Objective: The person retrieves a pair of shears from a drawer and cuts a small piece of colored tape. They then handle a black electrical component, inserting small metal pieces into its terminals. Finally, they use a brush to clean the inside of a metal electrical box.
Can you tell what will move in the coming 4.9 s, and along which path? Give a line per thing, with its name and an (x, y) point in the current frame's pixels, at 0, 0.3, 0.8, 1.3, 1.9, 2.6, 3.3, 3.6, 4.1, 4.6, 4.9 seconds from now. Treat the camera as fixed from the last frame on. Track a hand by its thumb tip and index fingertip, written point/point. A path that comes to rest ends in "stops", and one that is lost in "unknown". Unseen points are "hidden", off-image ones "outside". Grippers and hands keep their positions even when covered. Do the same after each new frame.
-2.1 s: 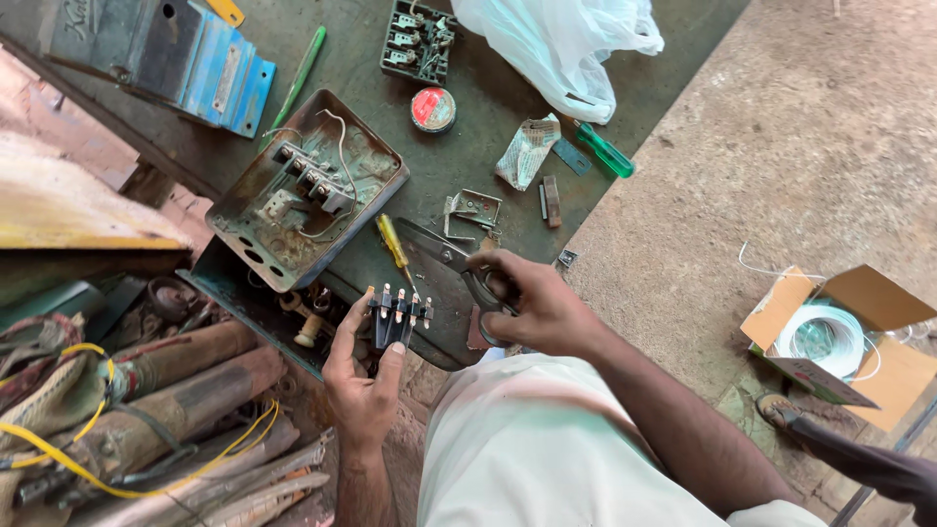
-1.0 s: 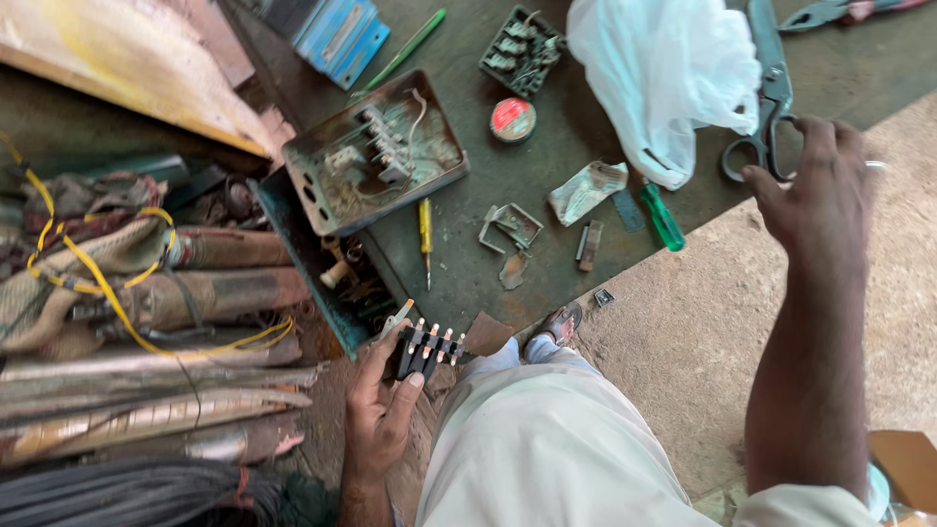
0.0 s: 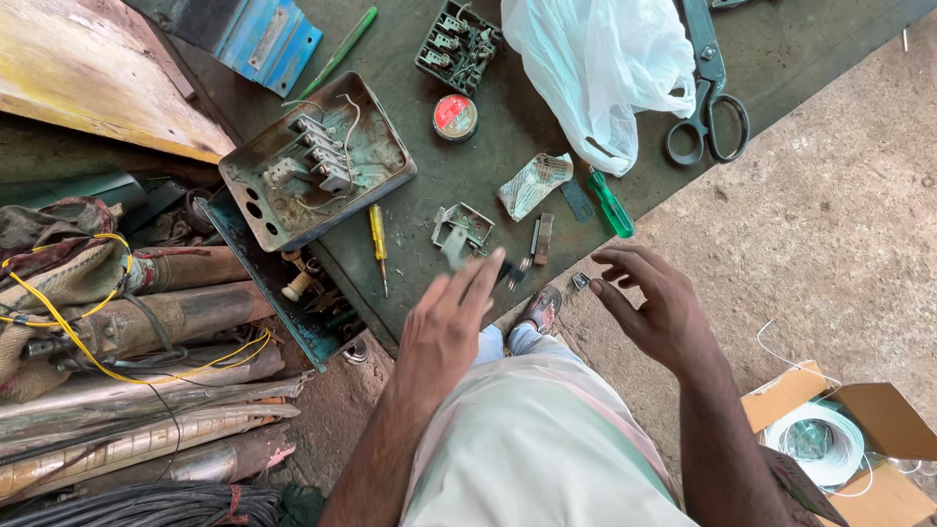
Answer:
black contact block with copper terminals: (505, 268) (543, 184) (533, 189) stops
green toothbrush: (334, 56) (334, 56) (334, 56) (369, 20) (372, 340) (497, 345) (534, 376) (533, 416) (483, 437) (419, 432) (413, 349)
open metal electrical box: (318, 161) (318, 161) (318, 161) (318, 161) (318, 161) (318, 161) (318, 161) (323, 158) (347, 283) (394, 301) (392, 315)
yellow screwdriver: (379, 242) (379, 242) (379, 242) (379, 242) (379, 242) (401, 210) (482, 143) stops
brown sandpaper piece: (447, 338) (447, 338) (447, 338) (447, 338) (447, 338) (470, 334) (529, 249) stops
left hand: (483, 300)/(496, 249) (505, 211)/(530, 154) (390, 64)/(382, 34) (356, 20)/(353, 1) (329, 397)/(345, 388) (399, 246)/(418, 236) (279, 179)/(260, 163) (297, 181)/(288, 168) (285, 215)/(320, 152) (331, 226)/(350, 203) (345, 214)/(354, 174)
right hand: (590, 287)/(593, 256) (600, 287)/(602, 254) (622, 292)/(625, 263) (652, 363)/(663, 341) (409, 351)/(401, 334) (468, 324)/(492, 328) (518, 365)/(518, 350) (515, 409)/(522, 389) (459, 459)/(494, 427) (408, 458)/(434, 423) (400, 378)/(425, 325)

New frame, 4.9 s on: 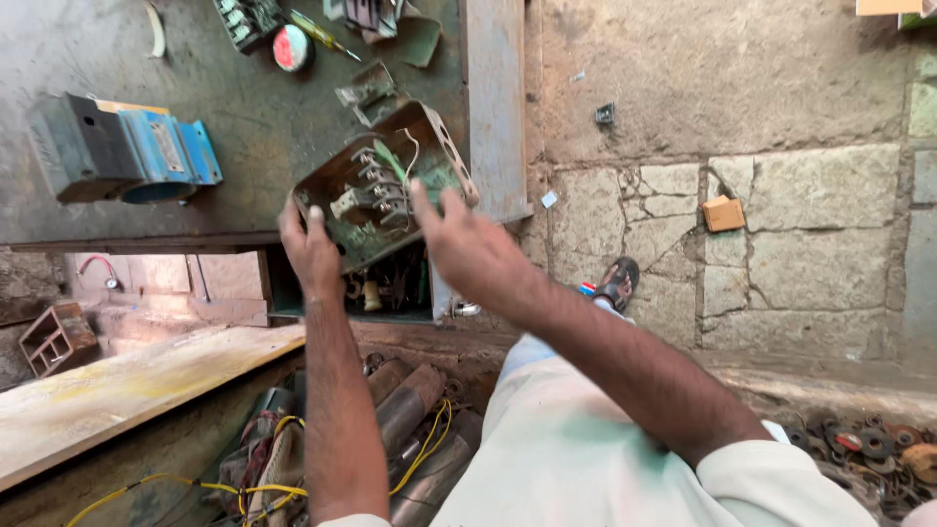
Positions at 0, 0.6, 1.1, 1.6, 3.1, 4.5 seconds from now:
green toothbrush: (395, 165) (439, 179) (440, 182) (448, 212) hidden (536, 211)
open metal electrical box: (384, 187) (383, 187) (381, 187) (384, 188) (384, 189) (376, 152)
left hand: (313, 190)/(294, 165) (321, 199)/(290, 160) (329, 206)/(295, 167) (330, 201)/(297, 162) (331, 195)/(302, 153) (301, 121)/(312, 39)
right hand: (458, 237)/(427, 181) (474, 230)/(456, 191) (456, 214)/(443, 180) (469, 226)/(458, 221) (587, 143)/(558, 166) (579, 243)/(569, 209)

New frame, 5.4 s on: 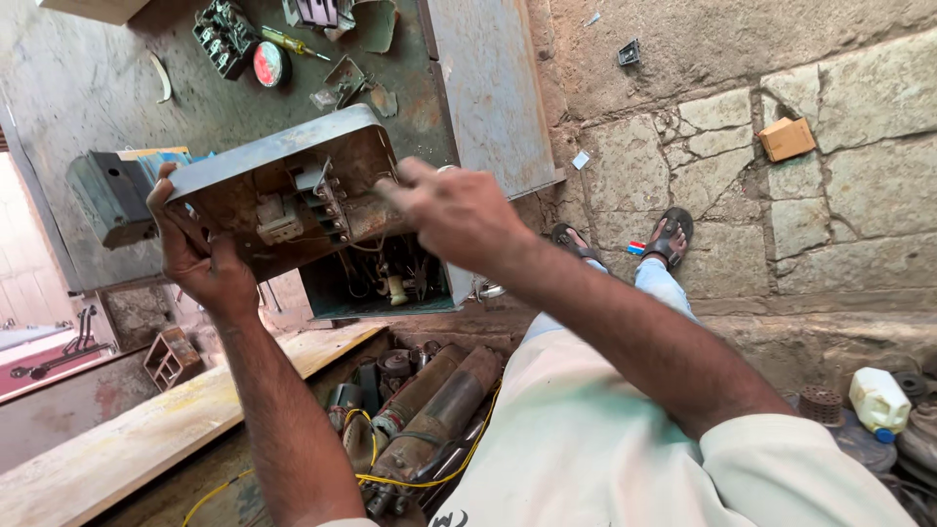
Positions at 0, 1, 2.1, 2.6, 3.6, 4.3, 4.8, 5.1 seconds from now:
green toothbrush: hidden (548, 142) (374, 217) (355, 225) (358, 198) (350, 202) (389, 247) (369, 244)
open metal electrical box: (290, 196) (305, 198) (297, 209) (297, 218) stops
left hand: (226, 208)/(158, 153) (230, 234)/(193, 169) (223, 236)/(166, 212) (238, 260)/(169, 229) (236, 253)/(171, 223) (235, 255)/(171, 221) (226, 248)/(171, 224) (230, 258)/(176, 229)
right hand: (410, 192)/(383, 178) (625, 162)/(600, 157) (431, 293)/(404, 239) (407, 316)/(379, 256) (414, 262)/(388, 214) (417, 249)/(380, 202) (421, 313)/(402, 261) (424, 300)/(386, 256)

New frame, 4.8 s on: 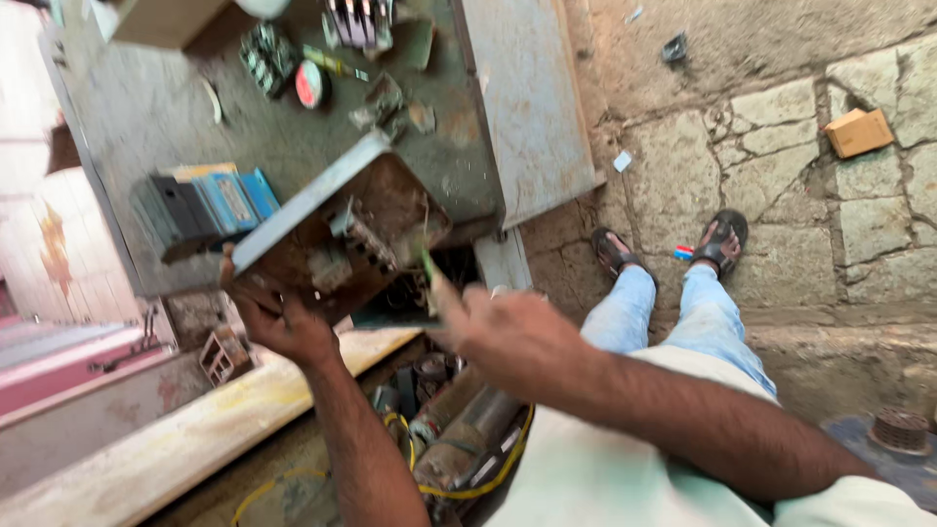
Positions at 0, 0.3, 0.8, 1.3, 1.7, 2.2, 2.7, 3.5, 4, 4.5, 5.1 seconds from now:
green toothbrush: (427, 263) (407, 262) (422, 247) (384, 223) (393, 237) (377, 230) (390, 242) (409, 262) (434, 280) (432, 263) (423, 211)
open metal electrical box: (340, 234) (341, 235) (339, 236) (337, 234) (338, 234) (338, 230) (337, 228) (335, 233) (338, 226) (350, 217) (380, 195)
left hand: (271, 266)/(221, 244) (275, 276)/(225, 250) (285, 281)/(225, 256) (282, 285)/(227, 254) (283, 287)/(226, 254) (268, 276)/(224, 255) (266, 263)/(222, 246) (267, 260)/(216, 231) (271, 264)/(225, 241) (284, 256)/(239, 225) (314, 216)/(281, 173)
right hand: (459, 331)/(441, 277) (463, 318)/(424, 273) (474, 311)/(431, 256) (467, 303)/(430, 244) (466, 315)/(436, 259) (441, 310)/(403, 249) (453, 315)/(414, 265) (482, 341)/(440, 273) (512, 338)/(471, 285) (504, 326)/(473, 275) (466, 227)/(441, 209)

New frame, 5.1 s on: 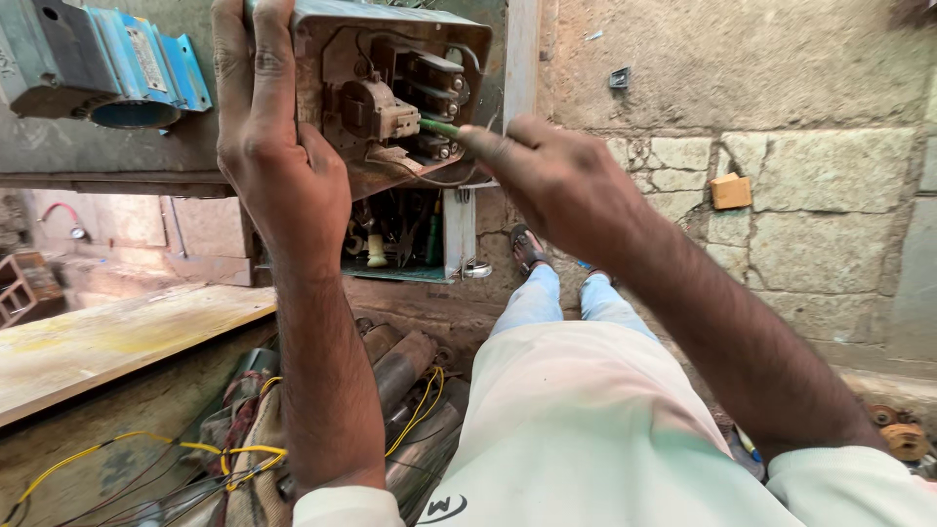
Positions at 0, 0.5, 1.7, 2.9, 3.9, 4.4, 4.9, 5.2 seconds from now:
green toothbrush: (439, 127) (449, 123) (475, 120) (462, 151) (460, 81) (465, 79) (451, 69) (500, 92)
open metal electrical box: (381, 100) (403, 97) (416, 98) (422, 93) (408, 98) (408, 95) (407, 90) (412, 89)
left hand: (284, 103)/(278, 22) (316, 71)/(315, 2) (336, 78)/(349, 45) (336, 63)/(340, 51) (331, 80)/(327, 8) (334, 86)/(330, 9) (322, 67)/outside (330, 72)/outside
right hand: (481, 158)/(460, 131) (480, 145)/(458, 122) (545, 154)/(520, 134) (530, 199)/(506, 172) (507, 120)/(492, 94) (516, 122)/(499, 93) (504, 106)/(480, 78) (562, 145)/(551, 119)

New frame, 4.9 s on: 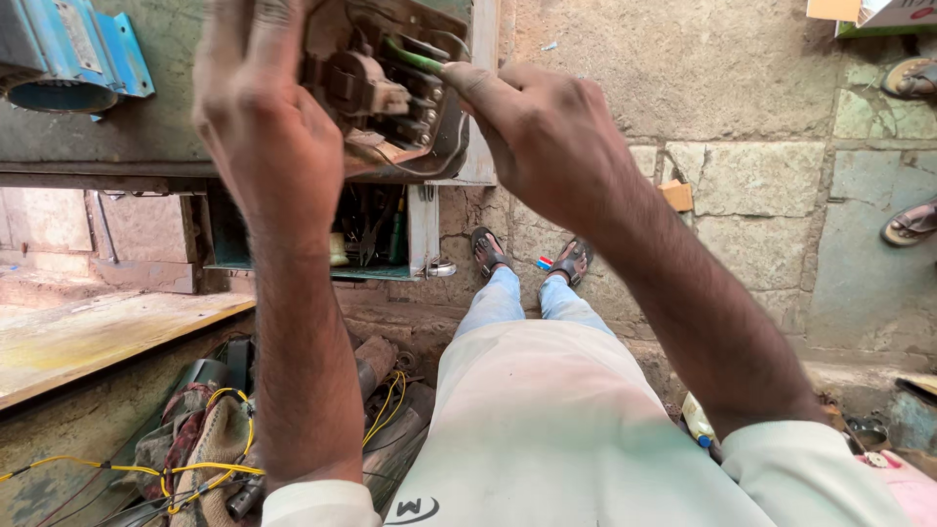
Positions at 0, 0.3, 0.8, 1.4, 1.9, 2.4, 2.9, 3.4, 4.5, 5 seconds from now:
green toothbrush: (420, 60) (471, 83) (459, 75) (442, 95) (522, 121) (472, 157) (461, 132) (581, 136) (558, 189) (674, 233)
open metal electrical box: (375, 81) (380, 79) (386, 83) (385, 76) (377, 76) (372, 78) (385, 81) (369, 83) (300, 121) (296, 54)
left hand: (284, 52)/outside (293, 58)/outside (295, 72)/outside (308, 51)/outside (287, 56)/outside (284, 59)/outside (301, 64)/outside (286, 82)/outside (222, 157)/(148, 90) outside
right hand: (473, 99)/(450, 71) (531, 137)/(520, 112) (496, 114)/(490, 90) (470, 106)/(443, 79) (573, 158)/(558, 135) (531, 196)/(515, 164) (504, 163)/(490, 133) (640, 179)/(640, 150) (555, 201)/(558, 230) (637, 245)/(632, 268)

